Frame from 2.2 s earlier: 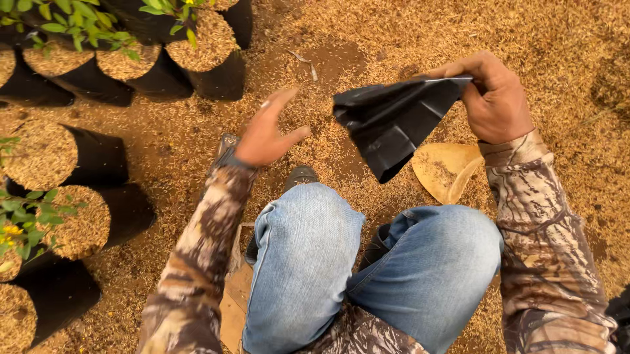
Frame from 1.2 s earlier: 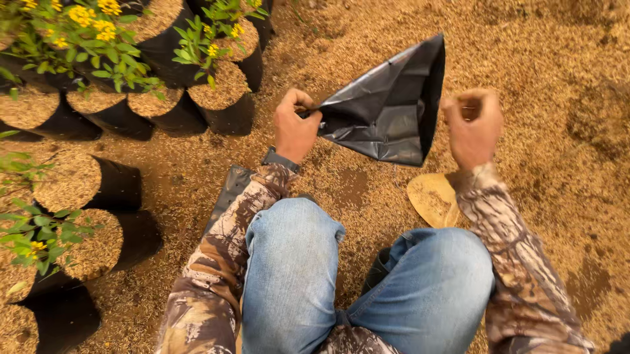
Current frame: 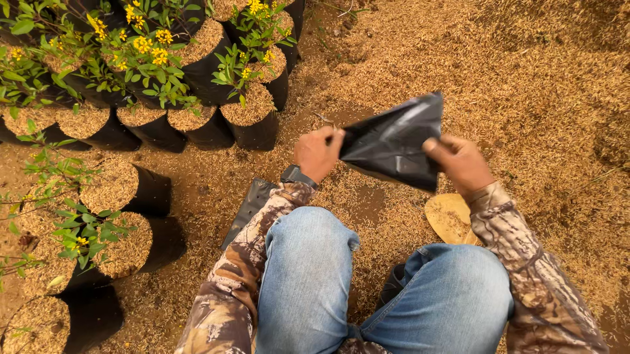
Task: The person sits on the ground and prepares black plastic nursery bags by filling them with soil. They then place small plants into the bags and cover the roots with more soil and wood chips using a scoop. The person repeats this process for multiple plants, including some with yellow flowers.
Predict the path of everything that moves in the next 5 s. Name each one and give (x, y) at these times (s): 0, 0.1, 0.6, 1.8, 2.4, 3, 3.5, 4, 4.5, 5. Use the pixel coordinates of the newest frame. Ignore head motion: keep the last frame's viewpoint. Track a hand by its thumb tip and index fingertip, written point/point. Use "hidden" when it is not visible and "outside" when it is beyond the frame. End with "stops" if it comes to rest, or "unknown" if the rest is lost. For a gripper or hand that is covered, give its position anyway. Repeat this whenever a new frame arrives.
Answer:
large black plastic nursery bag: (396, 143) (382, 127) (433, 187) (440, 184) (466, 169) (440, 181) (380, 193) (368, 176) (322, 153) (324, 141)
yellowish plastic scoop: (450, 218) (450, 218) (450, 218) (450, 218) (450, 218) (450, 218) (450, 218) (482, 168) (385, 214) (390, 194)
left hand: (336, 133)/(332, 136) (321, 121)/(318, 125) (381, 148)/(384, 135) (388, 140)/(386, 135) (390, 164)/(403, 132) (373, 165)/(368, 133) (363, 186)/(371, 172) (342, 164)/(348, 144) (296, 159)/(293, 140) (297, 154)/(293, 132)
right hand: (432, 139)/(425, 143) (428, 146)/(419, 154) (421, 153)/(410, 152) (449, 159)/(439, 151) (452, 164)/(445, 154) (416, 162)/(410, 152) (434, 188)/(427, 178) (484, 217)/(480, 210) (382, 248)/(393, 234) (386, 228)/(394, 218)

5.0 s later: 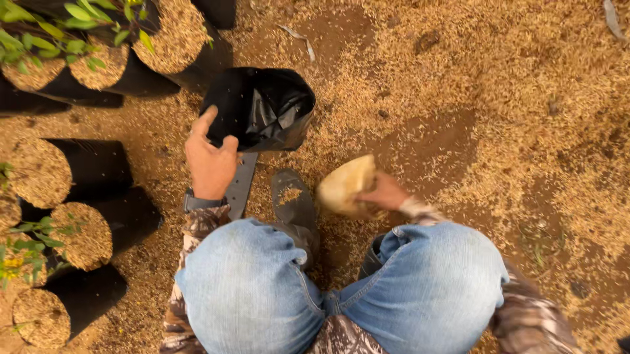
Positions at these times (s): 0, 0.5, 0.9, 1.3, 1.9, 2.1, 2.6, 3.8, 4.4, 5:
large black plastic nursery bag: (259, 110) (256, 111) (301, 115) (383, 112) (390, 110) (387, 100) (403, 107) (360, 139) (358, 130) (386, 126)
yellowish plastic scoop: (348, 187) (335, 130) (555, 29) (484, 152) (471, 139) (556, 172) (546, 51) (445, 118) (405, 121) (568, 85)
left hand: (227, 139)/(213, 109) (228, 139)/(213, 104) (270, 133)/(262, 99) (350, 113)/(353, 79) (360, 114)/(368, 78) (355, 106)/(364, 68) (369, 109)/(378, 70) (349, 123)/(351, 82) (343, 126)/(349, 88) (360, 110)/(348, 111)
right hand: (364, 185)/(373, 168) (336, 130)/(341, 115) (529, 45)/(557, 51) (462, 184)/(497, 158) (478, 155)/(497, 143) (566, 190)/(576, 183) (543, 66)/(542, 69) (475, 123)/(473, 103) (402, 120)/(430, 83) (408, 129)/(420, 129)

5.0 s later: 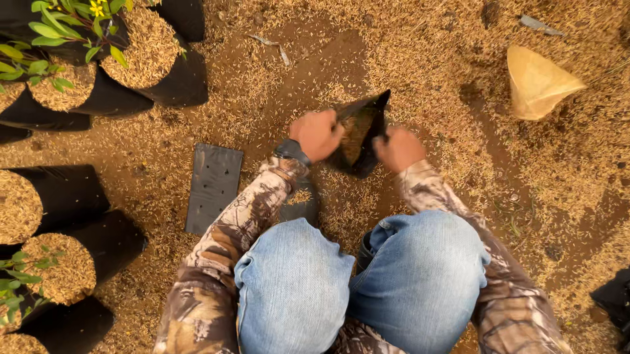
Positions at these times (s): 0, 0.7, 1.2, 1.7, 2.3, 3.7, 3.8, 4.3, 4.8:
large black plastic nursery bag: (358, 135) (351, 125) (358, 127) (352, 131) (356, 123) (355, 123) (350, 132) (348, 136) (336, 132)
left hand: (332, 120)/(321, 121) (331, 117)/(321, 124) (333, 131)/(319, 139) (324, 131)/(313, 138) (331, 167)/(334, 159) (325, 163)/(319, 159) (321, 165)/(318, 158) (325, 174)/(324, 168) (330, 173)/(329, 169)
right hand: (380, 136)/(392, 135) (356, 134)/(357, 131) (394, 116)/(391, 103) (367, 139)/(359, 132) (350, 141)/(350, 135) (380, 96)/(387, 85) (401, 93)/(415, 73) (421, 103)/(423, 82) (352, 133)/(343, 114)

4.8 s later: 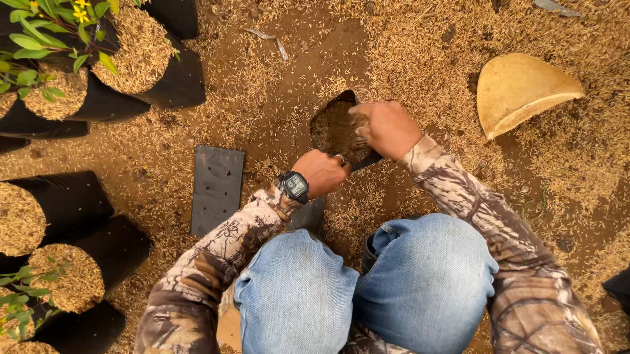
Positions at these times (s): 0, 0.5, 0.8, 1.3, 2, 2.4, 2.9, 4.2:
large black plastic nursery bag: (342, 130) (339, 130) (340, 130) (341, 128) (311, 137) stops
yellow-flowered seedling with root ball: hidden hidden hidden hidden outside outside (478, 101) (162, 155)
small black plastic seedling bag: hidden hidden hidden hidden outside (597, 324) (415, 141) (223, 135)
left hand: (337, 173)/(336, 169) (337, 176)/(335, 166) (331, 171)/(331, 161) (333, 169)/(327, 154) (267, 114)/(252, 104) (277, 133)/(268, 117) (370, 219)/(401, 165) (163, 124)/(213, 104)
right hand: (359, 133)/(350, 113) (359, 127)/(366, 98) (361, 123)/(381, 105) (453, 173)/(451, 170) outside outside/(576, 349) (469, 161)/(461, 172) (217, 156)/(207, 147)

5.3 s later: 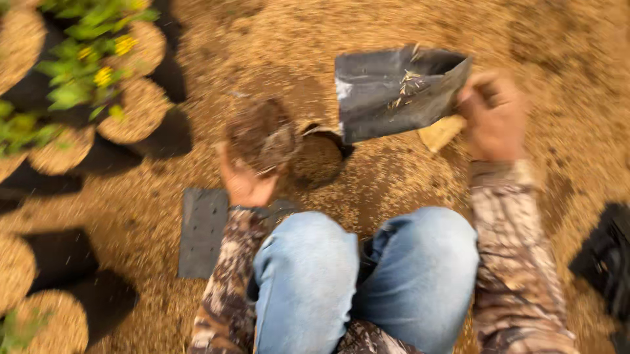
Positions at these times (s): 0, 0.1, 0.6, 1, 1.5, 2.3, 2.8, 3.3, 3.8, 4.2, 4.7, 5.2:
large black plastic nursery bag: (319, 159) (319, 159) (319, 159) (319, 159) (319, 159) (319, 159) (319, 159) (319, 159) (329, 146) (337, 137) (344, 139) (350, 133)
yellowish plastic scoop: (441, 133) (441, 133) (441, 133) (441, 133) (441, 133) (441, 133) (441, 133) (441, 133) (441, 133) (441, 133) (468, 105) (475, 75)
yellow-flowered seedling with root ball: (260, 136) (251, 134) (261, 114) (275, 108) (314, 69) (341, 122) (350, 143) (345, 139) stops
small black plastic seedling bag: (399, 93) (411, 124) (452, 239) hidden hidden hidden hidden hidden hidden hidden hidden hidden
left hand: (215, 144)/(249, 126) (210, 142)/(234, 118) (227, 130)/(274, 113) (233, 126)/(263, 107) (278, 80)/(269, 54) (308, 114)/(315, 109) (319, 121)/(326, 121) (332, 145)/(321, 130) (319, 156)/(330, 137) (327, 161)/(323, 146) (326, 159)/(327, 154) (329, 157)/(330, 151)
right hand: (458, 93)/(462, 91) (451, 145)/(450, 141) (491, 230)/(488, 223) outside (406, 110)/(405, 58) (367, 107)/(340, 114) (352, 125)/(342, 131) (355, 153)/(337, 137) (350, 156)/(346, 147) (417, 116)/(430, 105) (488, 104)/(513, 91) (471, 87)/(510, 69)

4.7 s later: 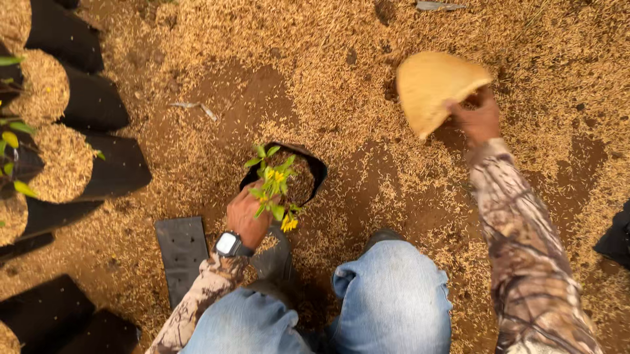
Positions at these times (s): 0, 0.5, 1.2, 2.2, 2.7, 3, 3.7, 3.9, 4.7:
large black plastic nursery bag: (287, 177) (291, 173) (290, 175) (263, 204) stops
yellowish plastic scoop: (438, 88) (443, 50) (376, 64) (298, 155) (299, 128) (395, 168) (367, 116) (393, 159) (296, 145)
yellow-flowered seedling with root ball: (278, 184) (278, 184) (278, 184) (286, 220) (251, 222) stops
left hand: (274, 198)/(275, 191) (277, 197)/(278, 188) (275, 201)/(277, 192) (300, 217)/(303, 206) (275, 202)/(264, 185) (255, 189)/(246, 196) (291, 201)/(277, 195) (294, 178)/(278, 170) (292, 203)/(285, 185)
right hand: (457, 96)/(488, 72) (437, 75)/(482, 46) (379, 76)/(394, 84) (327, 155)/(311, 115) (324, 147)/(320, 91) (407, 170)/(418, 160) (382, 119)/(386, 110) (407, 156)/(409, 139) (326, 168)/(318, 116)

